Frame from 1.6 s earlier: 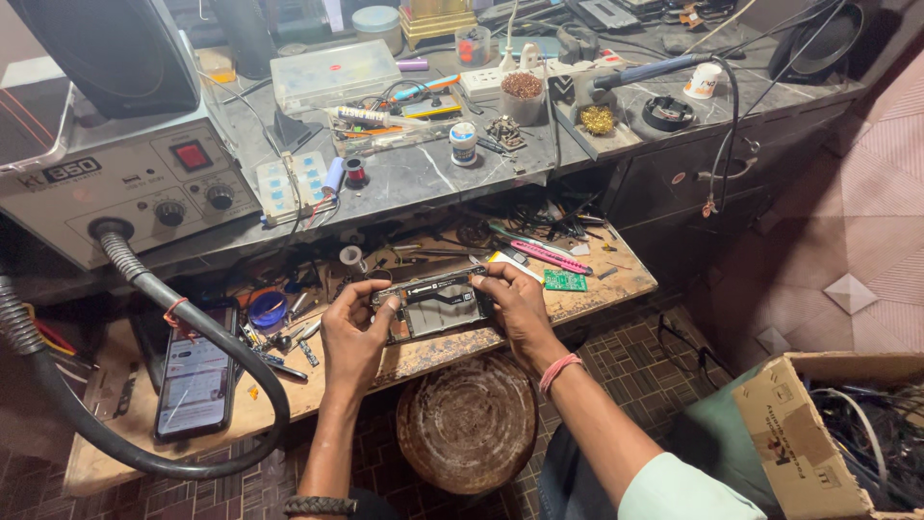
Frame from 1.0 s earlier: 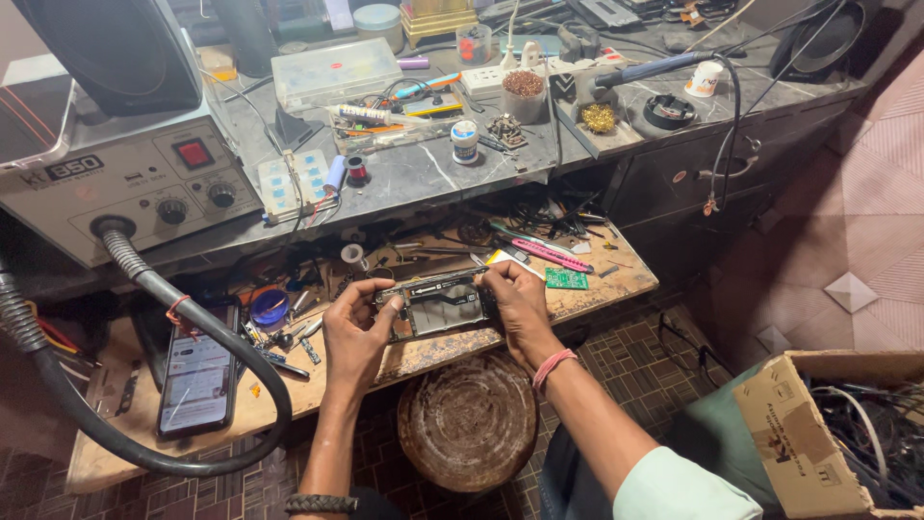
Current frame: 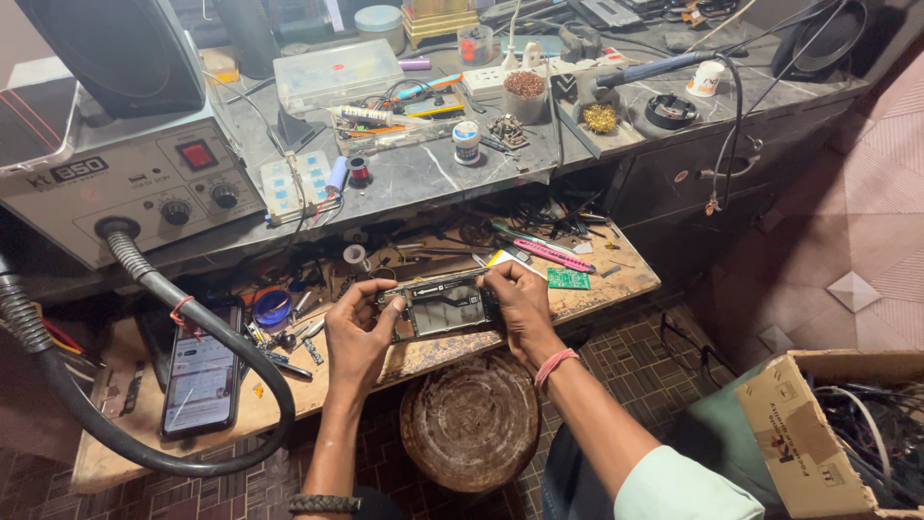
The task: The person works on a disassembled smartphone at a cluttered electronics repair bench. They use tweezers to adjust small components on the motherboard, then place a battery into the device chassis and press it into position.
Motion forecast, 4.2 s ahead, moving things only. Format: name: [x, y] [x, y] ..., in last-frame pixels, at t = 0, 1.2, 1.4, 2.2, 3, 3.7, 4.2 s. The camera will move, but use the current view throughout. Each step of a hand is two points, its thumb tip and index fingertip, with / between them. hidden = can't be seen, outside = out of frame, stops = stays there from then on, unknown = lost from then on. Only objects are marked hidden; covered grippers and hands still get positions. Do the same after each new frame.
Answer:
disassembled smartphone chassis: [440, 305] [440, 305] [440, 305] [440, 305] [420, 313] [437, 291] [433, 276]
left hand: [400, 301]/[395, 286] [399, 300]/[393, 284] [399, 299]/[393, 283] [399, 300]/[392, 284] [389, 305]/[388, 288] [404, 295]/[394, 277] [395, 266]/[408, 266]
right hand: [482, 274]/[484, 280] [479, 279]/[482, 278] [484, 283]/[482, 277] [484, 290]/[476, 260] [452, 339]/[437, 275] [449, 328]/[464, 271] [429, 322]/[469, 264]

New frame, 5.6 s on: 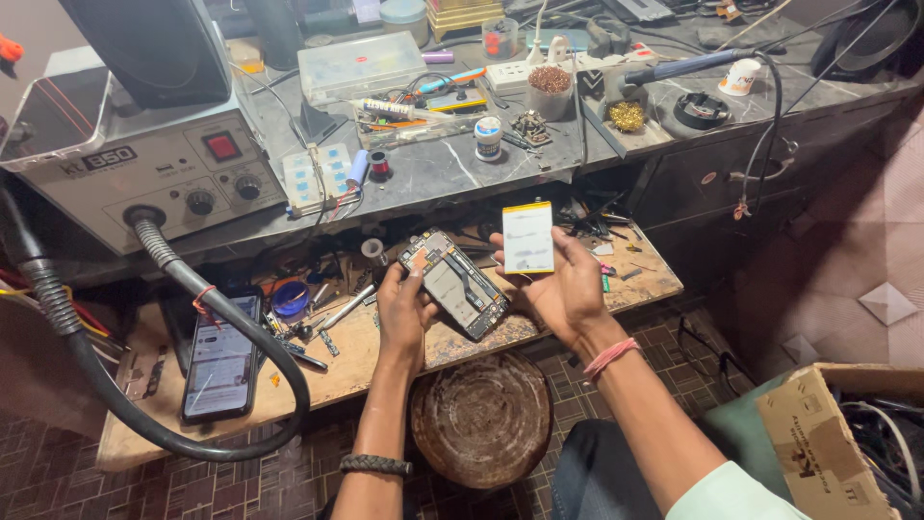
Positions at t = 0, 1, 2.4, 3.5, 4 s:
white phone battery with yellow edges: [528, 238] [454, 277] [461, 286] stops
left hand: [416, 265]/[426, 262] [417, 268]/[428, 257] [441, 280]/[424, 256] [439, 275]/[426, 256] [421, 267]/[413, 255]
right hand: [556, 231]/[516, 225] [448, 305]/[471, 258] [483, 287]/[478, 279] [498, 272]/[479, 275] [493, 284]/[480, 275]

